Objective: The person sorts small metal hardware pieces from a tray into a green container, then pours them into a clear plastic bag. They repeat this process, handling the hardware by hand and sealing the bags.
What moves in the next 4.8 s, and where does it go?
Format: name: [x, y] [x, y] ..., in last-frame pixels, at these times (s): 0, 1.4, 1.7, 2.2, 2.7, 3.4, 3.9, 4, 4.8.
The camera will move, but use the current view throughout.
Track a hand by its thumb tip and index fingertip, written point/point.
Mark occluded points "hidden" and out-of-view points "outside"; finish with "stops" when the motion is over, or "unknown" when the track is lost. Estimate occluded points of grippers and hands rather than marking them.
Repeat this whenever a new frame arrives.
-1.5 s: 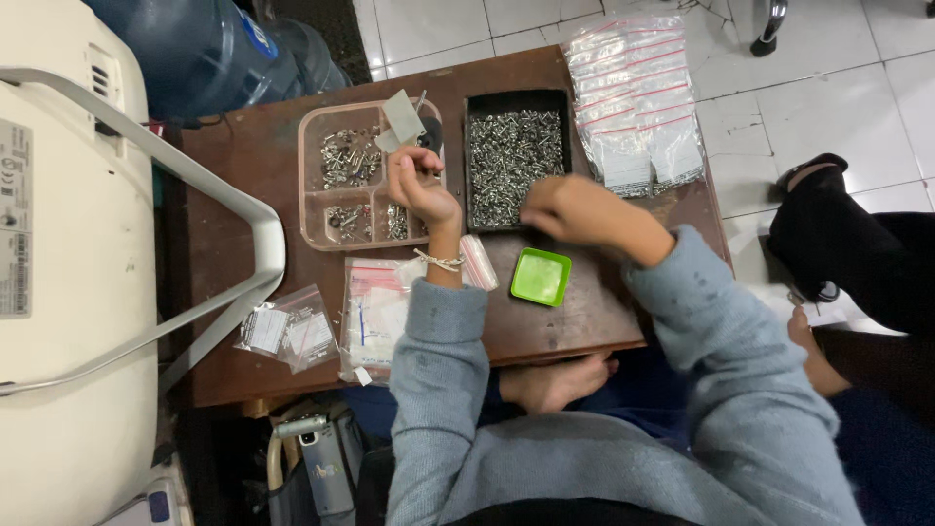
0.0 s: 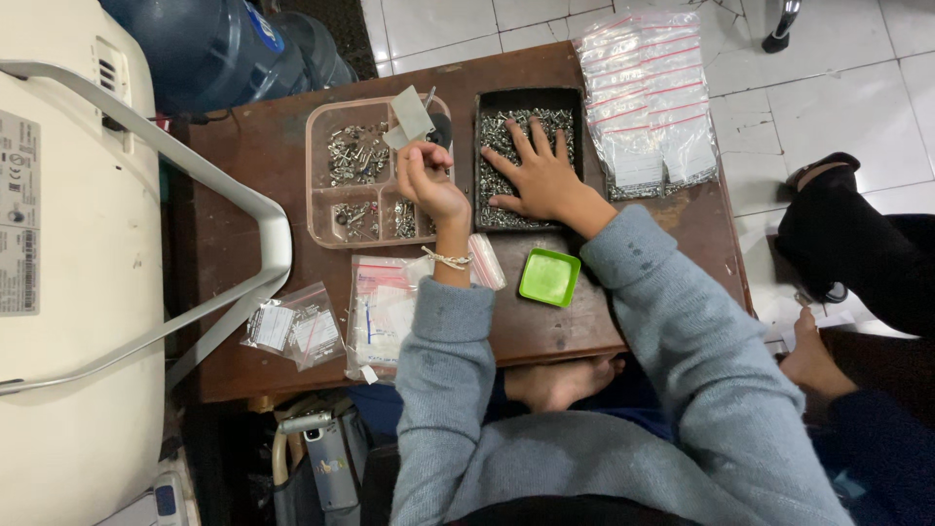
small green square container: [548, 278] [548, 278] [549, 271] [552, 267] [552, 267] [539, 248] stops
left hand: [413, 151]/[432, 151] [470, 152]/[500, 129] [479, 155]/[502, 145] [498, 147]/[511, 145] [490, 145]/[496, 166] [496, 148]/[517, 138] [506, 151]/[534, 140] [509, 155]/[540, 144] [508, 161]/[535, 152]
right hand: [490, 203]/[487, 153] [480, 137]/[488, 145] [482, 165]/[500, 168] [558, 166]/[548, 154] [576, 168]/[583, 134] [555, 233]/[572, 243] [545, 203]/[538, 183] [547, 207]/[541, 178] [557, 218]/[544, 204]

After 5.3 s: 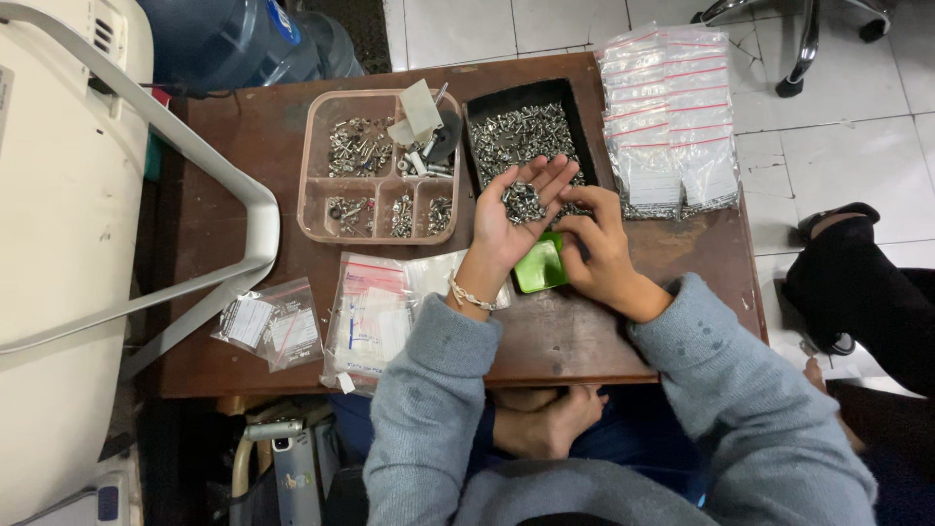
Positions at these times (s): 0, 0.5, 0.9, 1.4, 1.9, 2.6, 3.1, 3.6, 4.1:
right hand: [568, 230]/[557, 228] [574, 233]/[549, 207] [576, 235]/[555, 231] [575, 235]/[537, 214] [581, 235]/[553, 210] [579, 233]/[559, 231] [579, 235]/[543, 208] [549, 228]/[550, 218] [573, 210]/[569, 204]

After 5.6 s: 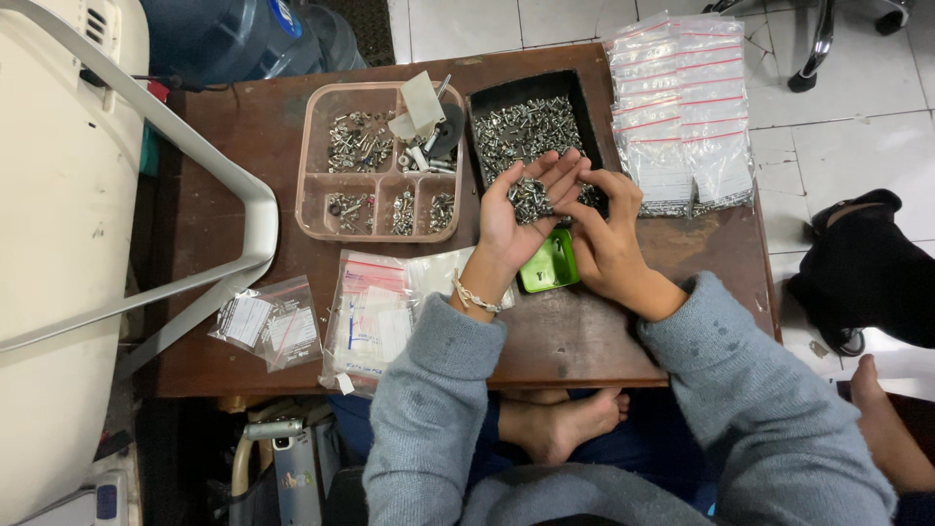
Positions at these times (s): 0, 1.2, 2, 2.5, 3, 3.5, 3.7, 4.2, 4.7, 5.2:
right hand: [583, 223]/[558, 206] [573, 227]/[548, 224] [572, 229]/[543, 222] [573, 232]/[545, 232] [568, 243]/[544, 241] [571, 239]/[535, 226] [574, 236]/[537, 215] [564, 248]/[535, 249] [577, 244]/[552, 243] [576, 240]/[542, 228]

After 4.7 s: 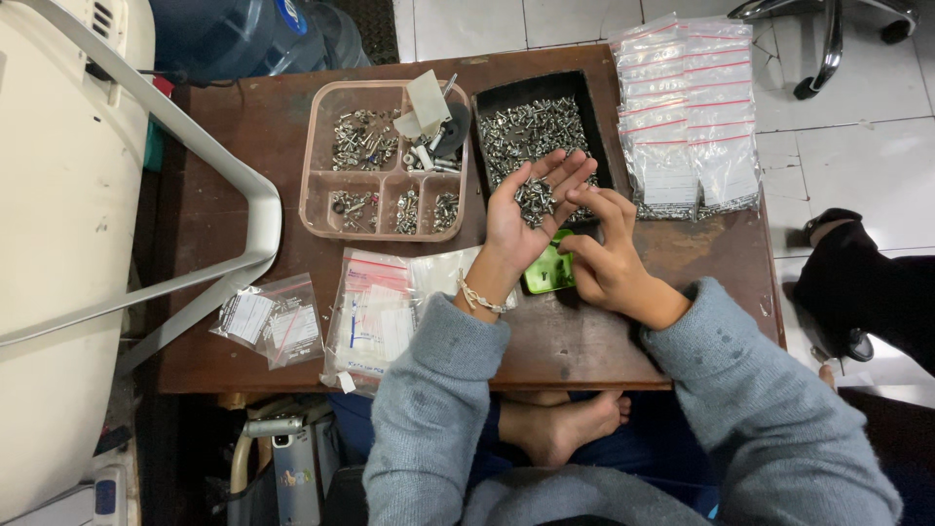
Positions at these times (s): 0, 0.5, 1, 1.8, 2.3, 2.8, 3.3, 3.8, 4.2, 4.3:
right hand: [582, 246]/[557, 245] [582, 242]/[548, 229] [583, 237]/[546, 217] [580, 241]/[544, 221] [579, 244]/[540, 222] [582, 241]/[558, 237] [579, 241]/[541, 218] stops

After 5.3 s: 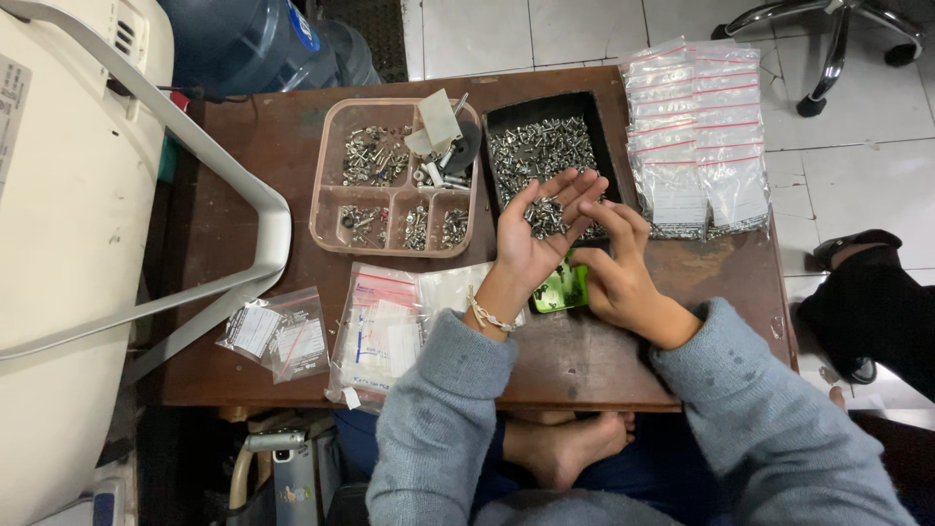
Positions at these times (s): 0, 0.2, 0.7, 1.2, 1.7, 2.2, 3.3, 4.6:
right hand: [598, 258]/[567, 255] [599, 246]/[566, 228] [587, 250]/[546, 239] [591, 259]/[557, 250] [594, 250]/[558, 238] [592, 261]/[563, 261] [598, 250]/[570, 220] [585, 253]/[547, 239]

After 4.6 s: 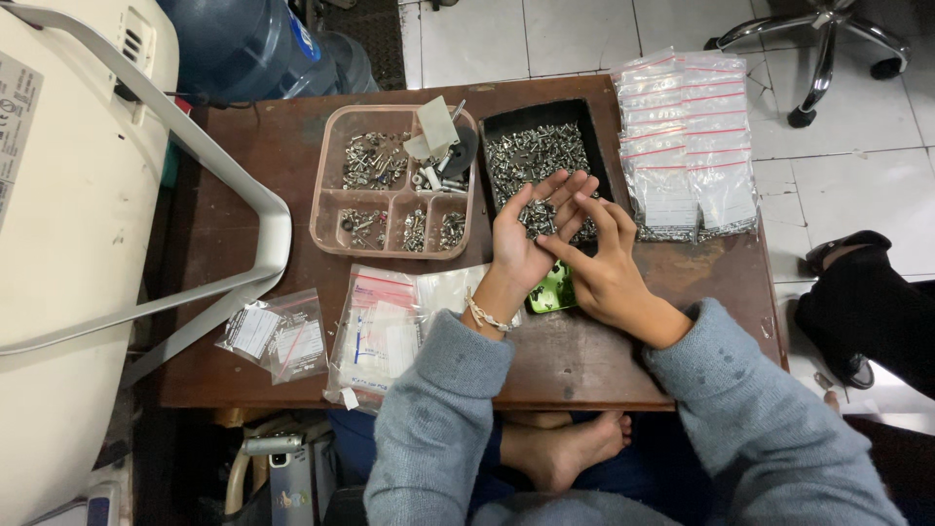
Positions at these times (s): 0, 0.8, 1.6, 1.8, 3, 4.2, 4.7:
left hand: [530, 182]/[565, 172] [530, 183]/[565, 173] [529, 183]/[565, 174] [528, 183]/[565, 174] [526, 181]/[564, 170] [521, 177]/[543, 174] [515, 182]/[542, 177]
right hand: [579, 253]/[542, 239] [578, 253]/[541, 241] [594, 256]/[563, 241] [591, 250]/[556, 237] [581, 254]/[546, 248] [596, 255]/[570, 239] [585, 253]/[562, 233]

